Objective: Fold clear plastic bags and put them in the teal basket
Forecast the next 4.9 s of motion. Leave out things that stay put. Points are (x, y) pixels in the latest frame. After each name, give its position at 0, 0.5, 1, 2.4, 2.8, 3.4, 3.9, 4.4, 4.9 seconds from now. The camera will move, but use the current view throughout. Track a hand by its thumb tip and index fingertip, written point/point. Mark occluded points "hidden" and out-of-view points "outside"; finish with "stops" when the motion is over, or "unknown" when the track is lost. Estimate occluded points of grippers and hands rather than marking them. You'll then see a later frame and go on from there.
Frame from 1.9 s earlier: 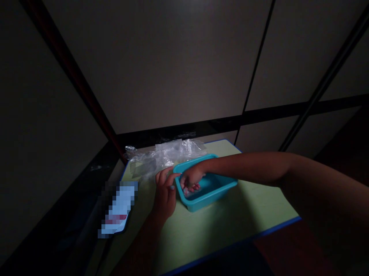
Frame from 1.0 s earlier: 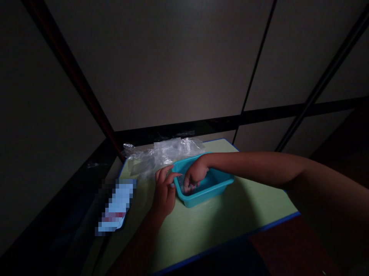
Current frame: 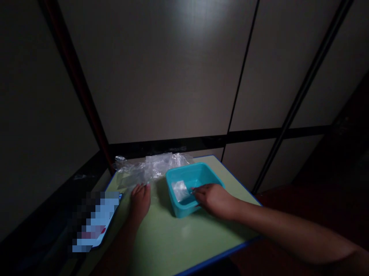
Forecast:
teal plastic basket: (193, 188) (221, 160) hidden (207, 159) stops
glove-shaped clear plastic bag: (151, 190) (142, 181) (140, 182) (171, 215) (174, 226) (161, 228) (175, 246) (172, 233) (181, 219)
left hand: (149, 186)/(152, 188) (125, 183)/(146, 178) (130, 180)/(146, 176) (164, 194)/(165, 186) (177, 207)/(177, 198) (156, 186)/(155, 189) (172, 200)/(170, 205) (165, 207)/(161, 207) (168, 203)/(170, 201)
right hand: (195, 203)/(196, 202) (219, 166)/(221, 165) unknown

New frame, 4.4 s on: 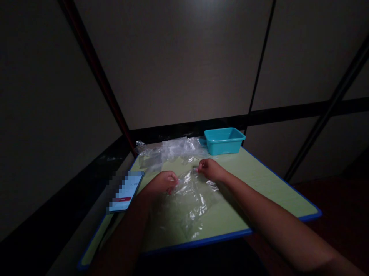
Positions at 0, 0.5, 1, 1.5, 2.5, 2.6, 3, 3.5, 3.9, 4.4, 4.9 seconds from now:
glove-shaped clear plastic bag: (186, 203) (194, 193) (195, 195) (188, 196) (188, 200) (188, 200) (188, 198) (183, 199) (185, 195) (182, 191) (182, 195)
left hand: (181, 184)/(177, 184) (183, 180)/(185, 179) (187, 189)/(191, 188) (179, 173)/(181, 171) (183, 185)/(176, 166) (178, 180)/(170, 162) (186, 208)/(175, 190) (147, 212)/(164, 212) (172, 192)/(178, 196) (182, 187)/(178, 189) (169, 203)/(165, 210)
right hand: (195, 171)/(201, 172) (206, 167)/(208, 167) (205, 169)/(208, 168) (200, 174)/(201, 174) (183, 189)/(180, 173) (183, 189)/(180, 173) (184, 182)/(181, 170) unknown

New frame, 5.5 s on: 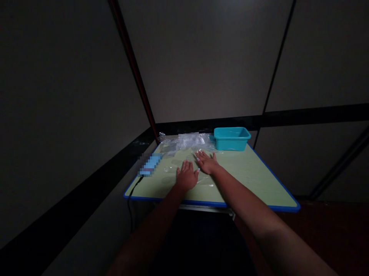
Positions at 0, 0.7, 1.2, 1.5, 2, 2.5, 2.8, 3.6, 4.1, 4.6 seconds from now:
left hand: (198, 171)/(192, 163) (180, 176)/(171, 166) (199, 173)/(192, 164) (209, 176)/(196, 163) (211, 180)/(197, 163) stops

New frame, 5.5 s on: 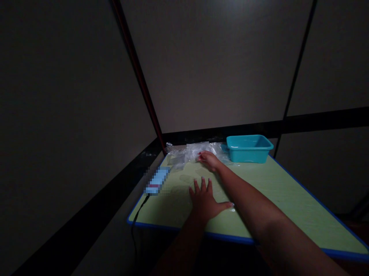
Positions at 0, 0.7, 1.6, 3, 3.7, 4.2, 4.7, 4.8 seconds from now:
right hand: (200, 153)/(197, 155) (209, 165)/(205, 164) (213, 188)/(214, 173) (212, 195)/(216, 173) (213, 196)/(216, 173) (213, 196)/(216, 173) stops

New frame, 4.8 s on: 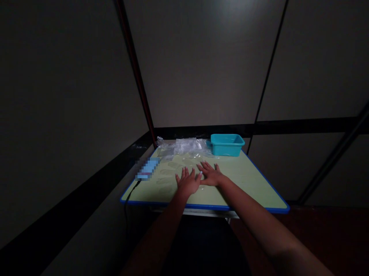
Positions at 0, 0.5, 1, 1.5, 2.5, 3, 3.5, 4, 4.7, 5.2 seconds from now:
left hand: (201, 173)/(194, 168) (194, 179)/(188, 170) (182, 181)/(173, 170) (136, 174)/(157, 166) (166, 202)/(170, 194) (164, 196)/(168, 190) (169, 189)/(171, 184) (175, 185)/(176, 180) (176, 180)/(181, 177) (174, 179)/(178, 174)

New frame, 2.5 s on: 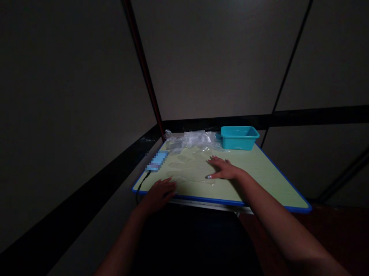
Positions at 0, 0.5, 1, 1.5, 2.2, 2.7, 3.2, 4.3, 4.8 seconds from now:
left hand: (174, 194)/(178, 187) (172, 188)/(176, 182) (178, 182)/(179, 177) (183, 178)/(184, 173) (184, 173)/(189, 171) (182, 172)/(186, 167) (188, 190)/(191, 179) (189, 192)/(192, 182) (187, 191)/(190, 177)

